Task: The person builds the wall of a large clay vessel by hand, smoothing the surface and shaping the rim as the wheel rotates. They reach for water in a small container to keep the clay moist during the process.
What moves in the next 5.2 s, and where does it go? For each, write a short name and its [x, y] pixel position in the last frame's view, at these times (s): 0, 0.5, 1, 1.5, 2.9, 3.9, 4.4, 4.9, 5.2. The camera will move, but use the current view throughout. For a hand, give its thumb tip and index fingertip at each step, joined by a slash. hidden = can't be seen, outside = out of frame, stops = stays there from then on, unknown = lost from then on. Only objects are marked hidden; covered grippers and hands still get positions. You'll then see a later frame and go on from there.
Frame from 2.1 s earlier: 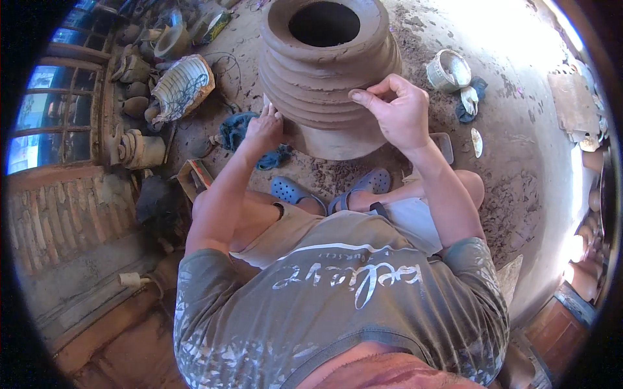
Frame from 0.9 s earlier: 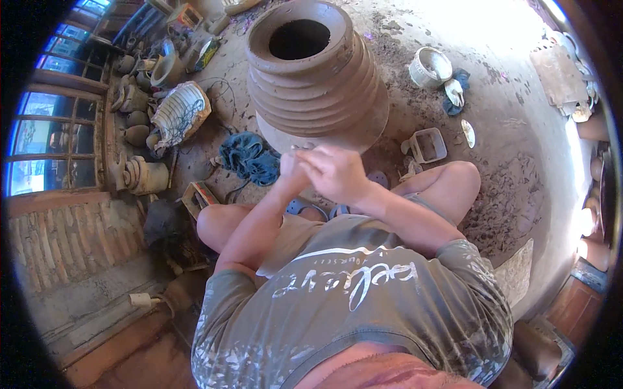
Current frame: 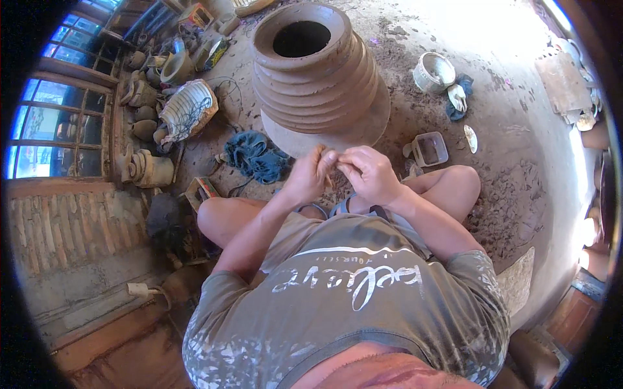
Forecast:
large ribbed clay pot: [313, 68] [310, 69] [305, 70] [303, 71] [334, 67] [327, 72] [316, 67] stops
round pottery wheel: [325, 140] [319, 146] [317, 145] [319, 141] [306, 146] [323, 139] [315, 140] stops
small lump of clay: [290, 73] [262, 14] [269, 19] hidden [291, 24] [301, 25] [290, 61] [330, 168] [335, 157]
left hand: [331, 151]/[330, 158] [275, 11]/[244, 11] [285, 14]/outside [293, 10]/outside [314, 27]/[281, 15] [326, 30]/[294, 13] [314, 65]/[295, 45] [333, 146]/[343, 162] [337, 153]/[337, 153]
right hand: [343, 164]/[343, 155] [325, 77]/[332, 67] [316, 61]/[348, 21] [309, 72]/[336, 37] [305, 113]/[309, 95] [336, 116]/[350, 59] [331, 134]/[331, 121] [346, 160]/[339, 147] [345, 165]/[345, 153]

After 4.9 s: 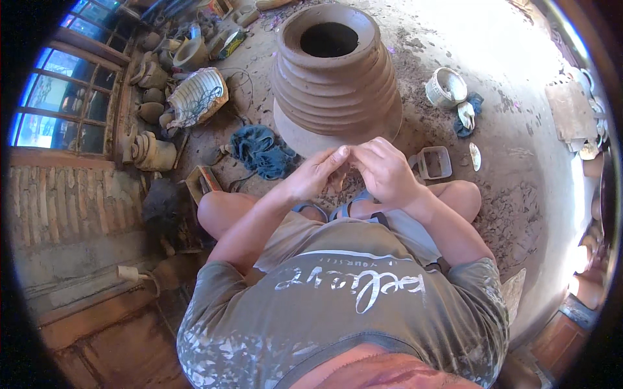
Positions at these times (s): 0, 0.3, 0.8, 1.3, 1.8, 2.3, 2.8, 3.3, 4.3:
left hand: [346, 150]/[353, 167] [348, 157]/[346, 157] [352, 189]/[341, 170] [345, 187]/[339, 169] [331, 179]/[322, 166] [293, 156]/[290, 151] [281, 138]/[279, 134] [337, 189]/[333, 179] [348, 165]/[351, 185]
right hand: [357, 165]/[352, 151] [355, 169]/[356, 158] [378, 132]/[378, 125] [337, 92]/[331, 84] [325, 90]/[332, 92] [338, 86]/[335, 86] [396, 68]/[396, 60] [362, 102]/[369, 68] [354, 183]/[357, 173]

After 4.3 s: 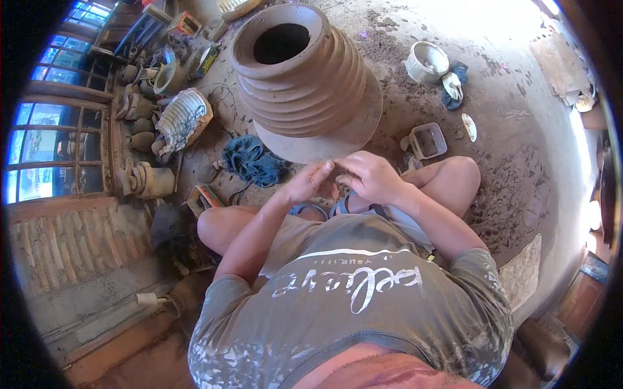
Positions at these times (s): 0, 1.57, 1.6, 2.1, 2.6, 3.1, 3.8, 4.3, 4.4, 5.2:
round pottery wheel: [319, 146] [321, 147] [320, 147] [327, 147] [326, 146] [301, 148] [323, 146] [328, 147] [329, 146] [321, 143]
left hand: [333, 162]/[341, 181] [327, 170]/[313, 166] [324, 168]/[310, 165] [278, 148]/[273, 141] [281, 152]/[273, 140] [348, 167]/[344, 154] [304, 176]/[298, 168] [267, 148]/[264, 142] [270, 150]/[265, 143] [325, 156]/[326, 167]
right hand: [341, 179]/[342, 169] [294, 107]/[292, 103] [294, 107]/[292, 103] [312, 100]/[305, 96] [347, 88]/[344, 62] [305, 133]/[294, 116] [314, 105]/[312, 100] [355, 74]/[345, 70] [362, 74]/[357, 68] [344, 176]/[347, 173]

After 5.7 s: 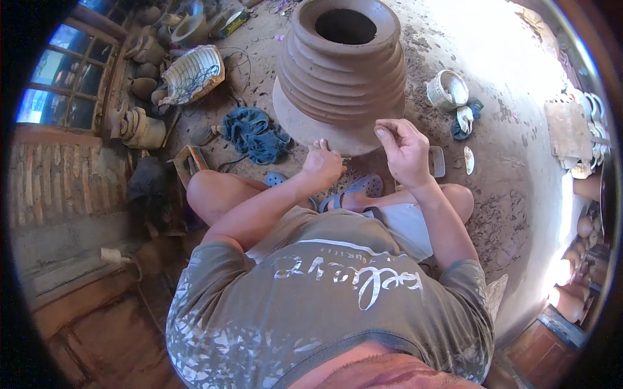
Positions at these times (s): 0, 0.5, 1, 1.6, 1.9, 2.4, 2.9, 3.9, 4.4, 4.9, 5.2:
left hand: [343, 169]/[329, 157] [329, 171]/[324, 166] [286, 139]/[284, 134] [324, 150]/[315, 157] [322, 156]/[318, 176] [300, 155]/[288, 119] [302, 162]/[291, 124] [306, 173]/[297, 129] [311, 176]/[302, 130] [304, 178]/[301, 132] [302, 180]/[299, 132]
right hand: [377, 132]/[380, 125] [343, 105]/[341, 98] [359, 105]/[354, 98] [346, 166]/[347, 137] [370, 176]/[376, 173] [483, 239]/[493, 245] [426, 236]/[426, 239] [416, 219]/[417, 219] [454, 195]/[456, 196] [444, 220]/[444, 223] [438, 226]/[434, 227]

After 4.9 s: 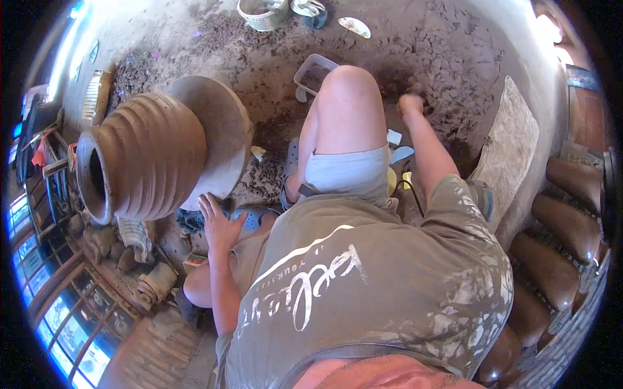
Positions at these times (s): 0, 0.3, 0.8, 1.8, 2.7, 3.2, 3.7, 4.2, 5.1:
small lump of clay: hidden hidden hidden hidden [272, 151] [256, 192] [253, 196] [259, 191] [160, 222]
left hand: [243, 216]/[204, 197] [243, 220]/[202, 199] [244, 221]/[204, 200] [249, 215]/[206, 197] [258, 157]/[266, 146] [250, 185]/[262, 184] [232, 186]/[261, 184] [241, 173]/[266, 174] [153, 216]/[161, 208]
right hand: [389, 93]/[394, 94] [392, 102]/[391, 105] [388, 98]/[388, 107] [386, 90]/[383, 98] [271, 146]/[268, 134] [256, 196]/[246, 187] [262, 194]/[238, 182] [253, 185]/[245, 178] [205, 182]/[199, 176]

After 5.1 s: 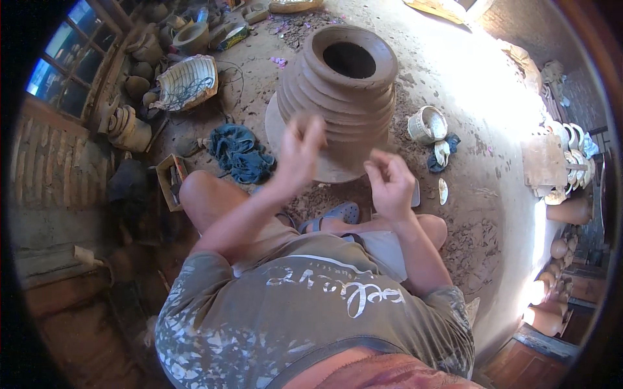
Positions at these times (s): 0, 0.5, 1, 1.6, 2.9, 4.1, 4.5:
large ribbed clay pot: [339, 84] [342, 88] [337, 92] [339, 89] [335, 94] [337, 101] [332, 92]
small lump of clay: [310, 128] [331, 20] [343, 19] [343, 19] [312, 32] [373, 50] [305, 2]
left hand: [322, 122]/[323, 127] [343, 29]/[319, 22] [348, 37]/[338, 20] [357, 31]/[344, 16] [313, 10]/[325, 18] [380, 29]/[381, 55] outside/[317, 4]
right hand: [369, 166]/[373, 160] [349, 100]/[354, 98] [348, 92]/[350, 91] [399, 90]/[402, 82] [309, 59]/[329, 44] [384, 48]/[381, 33] [389, 66]/[389, 58]

